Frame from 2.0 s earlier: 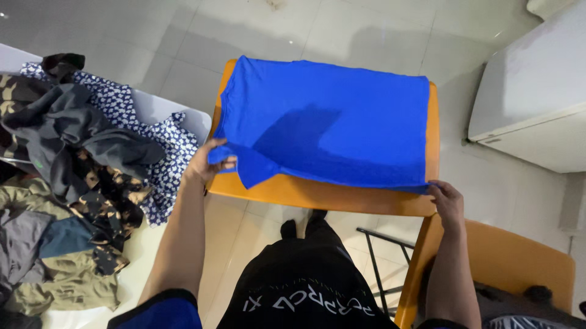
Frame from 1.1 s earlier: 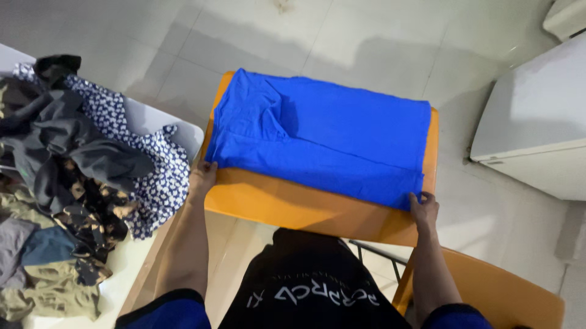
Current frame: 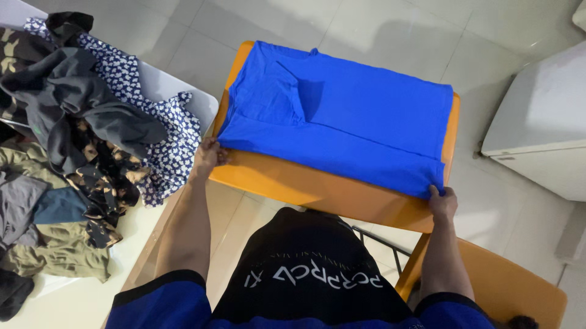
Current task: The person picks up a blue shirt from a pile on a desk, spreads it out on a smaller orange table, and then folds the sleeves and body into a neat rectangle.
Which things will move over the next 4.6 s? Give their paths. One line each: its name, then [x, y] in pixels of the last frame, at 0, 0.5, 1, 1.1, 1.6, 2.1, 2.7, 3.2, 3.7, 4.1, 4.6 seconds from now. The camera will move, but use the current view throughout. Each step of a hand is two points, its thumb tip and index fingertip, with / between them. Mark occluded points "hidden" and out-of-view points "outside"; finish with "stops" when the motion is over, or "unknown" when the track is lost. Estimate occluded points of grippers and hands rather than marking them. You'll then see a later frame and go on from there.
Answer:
blue T-shirt: [335, 122] [338, 125] [334, 143] stops
left hand: [217, 143]/[219, 141] [228, 144]/[226, 147] [221, 170]/[218, 171] [221, 174]/[214, 172] [284, 162]/[293, 156] [306, 161]/[309, 152] [322, 190]/[332, 179] [318, 210]/[313, 183] [237, 185]/[215, 172] [292, 182]/[278, 163] [313, 182]/[301, 162]
right hand: [430, 182]/[440, 185] [425, 191]/[432, 194] [422, 218]/[429, 220] [422, 220]/[440, 221] [424, 201]/[427, 180] [424, 193]/[427, 185] [368, 193]/[371, 179] [371, 197]/[384, 179] [401, 205]/[418, 191] [368, 195]/[376, 177] [330, 193]/[324, 176]

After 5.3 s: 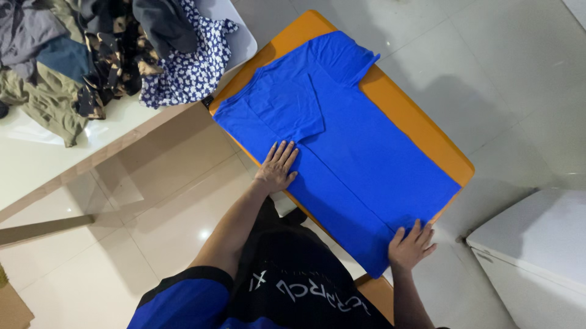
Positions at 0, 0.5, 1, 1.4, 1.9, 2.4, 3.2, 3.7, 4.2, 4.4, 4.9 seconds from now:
blue T-shirt: [342, 148] [342, 148] [348, 144] [349, 142] [351, 140] [355, 140] [348, 144] stops
left hand: [297, 173]/[297, 148] [301, 163]/[299, 143] [298, 134]/[293, 119] [313, 140]/[296, 115] [302, 130]/[291, 113] [278, 113]/[265, 95] stops
right hand: [400, 227]/[418, 219] [353, 138]/[352, 130] [320, 108]/[332, 99] [324, 101]/[330, 103] [317, 83]/[325, 81] [317, 73]/[324, 72] [297, 97]/[298, 77] [298, 93]/[309, 71] [300, 118]/[304, 99] [324, 120]/[330, 101] [280, 110]/[284, 89]

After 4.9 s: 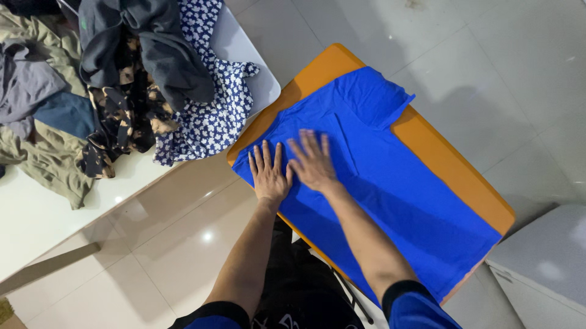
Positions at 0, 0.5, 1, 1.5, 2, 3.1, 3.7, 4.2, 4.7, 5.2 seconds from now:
left hand: [289, 164]/[277, 144] [288, 165]/[276, 145] [287, 164]/[275, 143] [286, 165]/[273, 144] [284, 163]/[272, 143] [311, 183]/[311, 162] [352, 246]/[366, 229] [351, 244]/[366, 228] [349, 237]/[361, 229] [315, 161]/[321, 157]
right hand: [293, 158]/[297, 135] [326, 145]/[328, 125] [288, 215]/[291, 193] [348, 231]/[357, 211] [397, 255]/[416, 244] [437, 294]/[448, 288] [434, 293]/[446, 288] [383, 265]/[399, 254] [451, 284]/[474, 285] [368, 176]/[370, 167]

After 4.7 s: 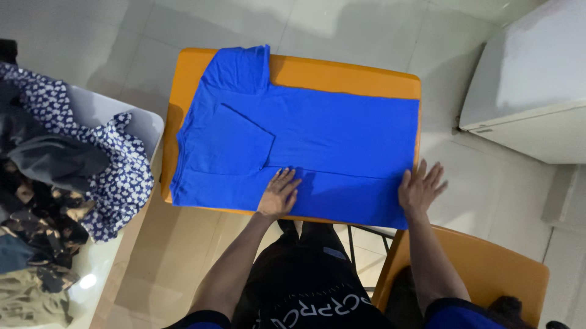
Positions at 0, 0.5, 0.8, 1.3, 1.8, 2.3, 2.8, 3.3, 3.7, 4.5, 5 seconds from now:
left hand: [296, 190]/[301, 177] [234, 150]/[242, 144] [226, 152]/[242, 145] [213, 154]/[243, 142] [214, 148]/[245, 140] [220, 145]/[224, 146] [203, 171]/[191, 162] [217, 164]/[216, 158] [246, 165]/[237, 149] [221, 159]/[194, 139] [221, 157]/[195, 139]
right hand: [406, 172]/[424, 160] [282, 133]/[278, 125] [258, 133]/[257, 116] [242, 155]/[232, 141] [247, 156]/[245, 142] [250, 168]/[238, 157] [260, 181]/[249, 172] [241, 179]/[234, 163] [240, 180]/[234, 158] [313, 181]/[319, 160] [388, 184]/[403, 170]

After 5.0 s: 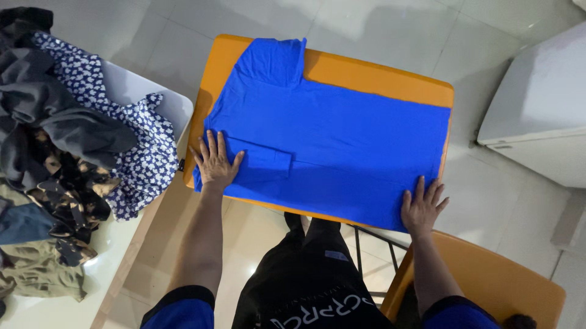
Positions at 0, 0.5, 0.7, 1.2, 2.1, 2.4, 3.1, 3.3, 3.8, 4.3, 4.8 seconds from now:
blue T-shirt: [320, 147] [320, 147] [320, 147] [320, 147] [320, 152] [320, 158] [320, 147] [318, 152] [311, 176] [313, 175] [306, 177]
left hand: [243, 152]/[218, 132] [244, 151]/[218, 130] [245, 151]/[219, 129] [244, 148]/[222, 129] [249, 77]/[240, 57] [250, 71]/[238, 59] [231, 59]/[226, 47] [220, 68]/[217, 55] [203, 133]/[203, 120] [212, 138]/[206, 135] [213, 146]/[203, 137]
right hand: [407, 191]/[423, 177] [416, 189]/[436, 178] [415, 187]/[435, 176] [420, 185]/[439, 174] [433, 118]/[431, 101] [434, 117]/[433, 111] [450, 127]/[447, 125] [451, 142]/[450, 140] [437, 187]/[436, 184] [413, 198]/[411, 188] [309, 146]/[304, 142]

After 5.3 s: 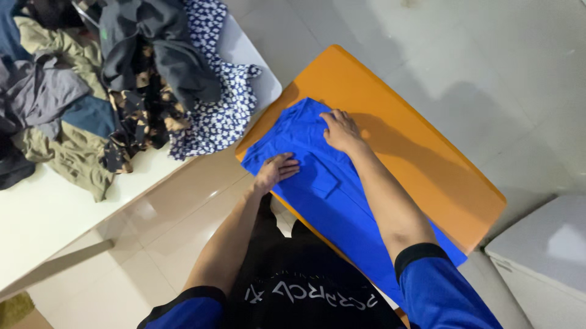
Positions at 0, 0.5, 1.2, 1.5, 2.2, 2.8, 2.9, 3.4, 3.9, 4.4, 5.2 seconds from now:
blue T-shirt: [350, 194] [351, 196] [346, 194] [344, 193] [345, 192] [344, 191] [343, 190] [347, 190] [345, 189] [347, 181] [359, 186]
left hand: [282, 155]/[291, 154] [277, 150]/[293, 156] [269, 144]/[293, 154] [282, 150]/[291, 154] [284, 102]/[279, 103] [288, 101]/[285, 97] [286, 99]/[284, 91] [295, 94]/[289, 92] [292, 86]/[292, 85] [268, 122]/[270, 115] [255, 150]/[249, 154]
right hand: [326, 130]/[322, 114] [320, 120]/[327, 107] [295, 197]/[287, 182] [298, 204]/[288, 191] [379, 200]/[382, 191] [415, 238]/[434, 230] [415, 237]/[437, 231] [450, 236]/[474, 239] [453, 233]/[458, 233] [428, 199]/[435, 192] [318, 84]/[318, 79]

